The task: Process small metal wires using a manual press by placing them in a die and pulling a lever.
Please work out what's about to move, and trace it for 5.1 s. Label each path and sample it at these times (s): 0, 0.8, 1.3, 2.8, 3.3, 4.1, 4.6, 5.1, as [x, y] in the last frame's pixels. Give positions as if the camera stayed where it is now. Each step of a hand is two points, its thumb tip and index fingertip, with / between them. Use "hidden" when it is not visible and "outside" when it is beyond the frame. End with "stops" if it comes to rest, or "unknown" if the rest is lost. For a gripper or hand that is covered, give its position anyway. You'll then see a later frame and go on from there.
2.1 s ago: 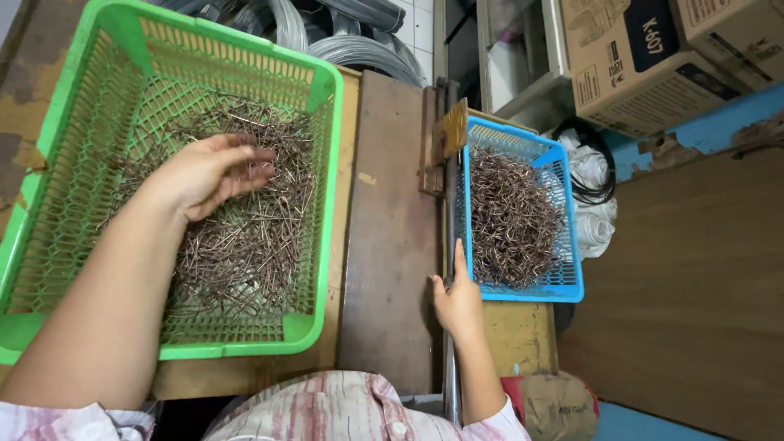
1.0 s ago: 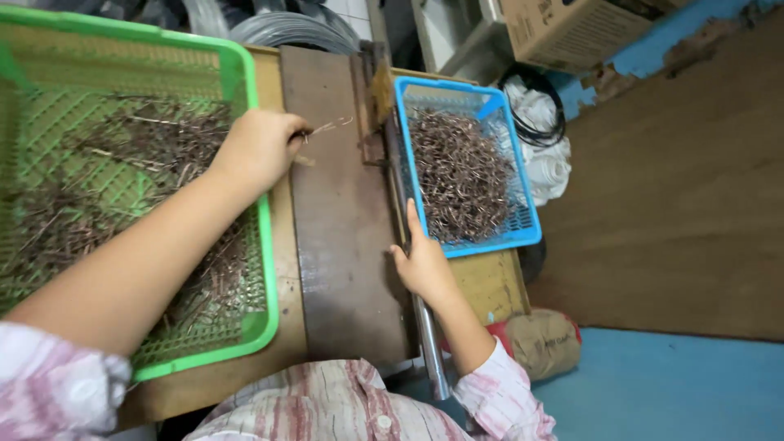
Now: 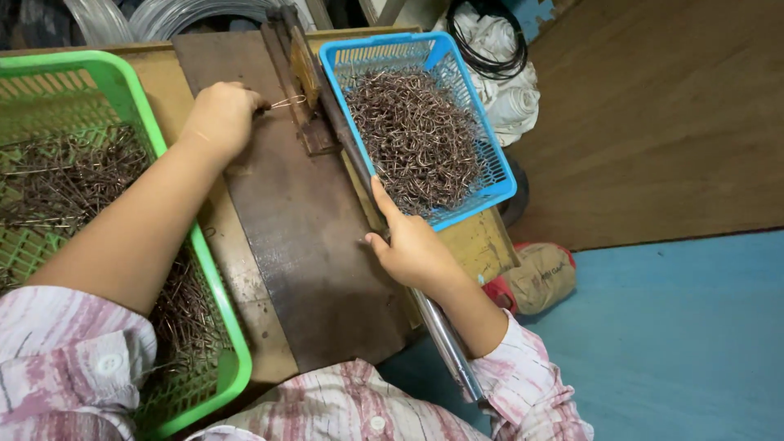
small copper-colored wire: [287, 103] [300, 111] [307, 109] [304, 114] [304, 114] [304, 114] [304, 114] [313, 124]
left hand: [255, 109]/[261, 106] [286, 115]/[296, 103] [295, 112]/[303, 102] [417, 188]/[421, 150] [414, 183]/[420, 150] [413, 189]/[416, 151] [415, 195]/[417, 153] [302, 109]/[279, 73]
right hand: [375, 243]/[377, 178] [374, 245]/[376, 183] [375, 246]/[377, 187] [364, 243]/[382, 226] [367, 251]/[383, 216] [372, 247]/[383, 232] [368, 248]/[379, 233] [369, 247]/[374, 199]

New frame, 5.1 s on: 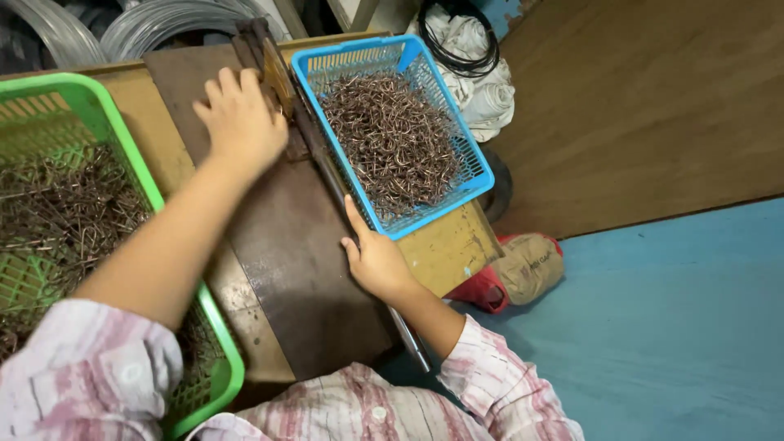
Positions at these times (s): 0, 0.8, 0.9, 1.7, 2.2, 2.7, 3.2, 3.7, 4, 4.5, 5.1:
steel press lever: [342, 202] [368, 197] [367, 202] [342, 207] [346, 205] [350, 199] [354, 184] [348, 182] [348, 184] [347, 192] [347, 193]
small copper-colored wire: [287, 127] [302, 142] [301, 146] hidden hidden hidden hidden hidden hidden hidden hidden
left hand: [274, 113]/[249, 79] [290, 147]/[286, 143] [283, 157]/[279, 148] [260, 213]/[244, 215] [320, 219]/[301, 137] [314, 235]/[310, 179] [171, 232]/[72, 181] [177, 268]/[117, 228] [126, 279]/[110, 219] [156, 255]/[139, 226] [136, 279]/[138, 247]
right hand: [349, 245]/[351, 198] [365, 231]/[365, 163] [364, 241]/[365, 175] [354, 251]/[356, 200] [354, 252]/[355, 201] [351, 247]/[360, 195] [361, 233]/[366, 183] [362, 229]/[361, 180] [359, 229]/[361, 183] [352, 230]/[355, 187] [360, 232]/[360, 187]

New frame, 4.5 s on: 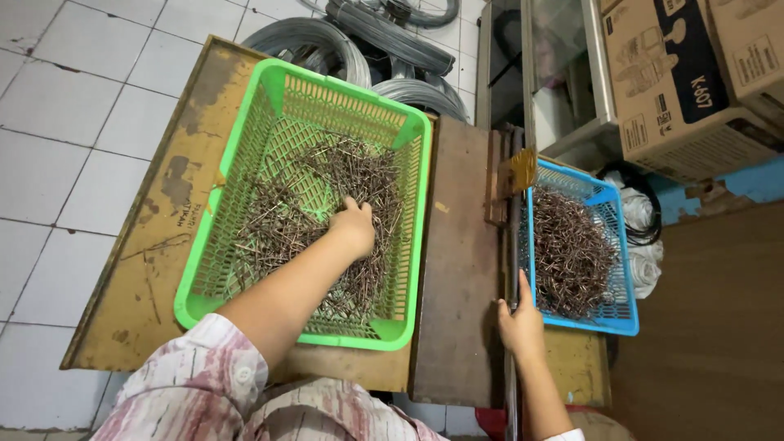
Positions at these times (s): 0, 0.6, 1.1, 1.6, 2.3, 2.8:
small copper-colored wire: hidden hidden hidden hidden [370, 211] [347, 193]
left hand: [361, 234]/[360, 209] [347, 243]/[354, 222] [354, 253]/[354, 254] [352, 228]/[344, 231] [361, 193]/[372, 193] [366, 205]/[366, 196]

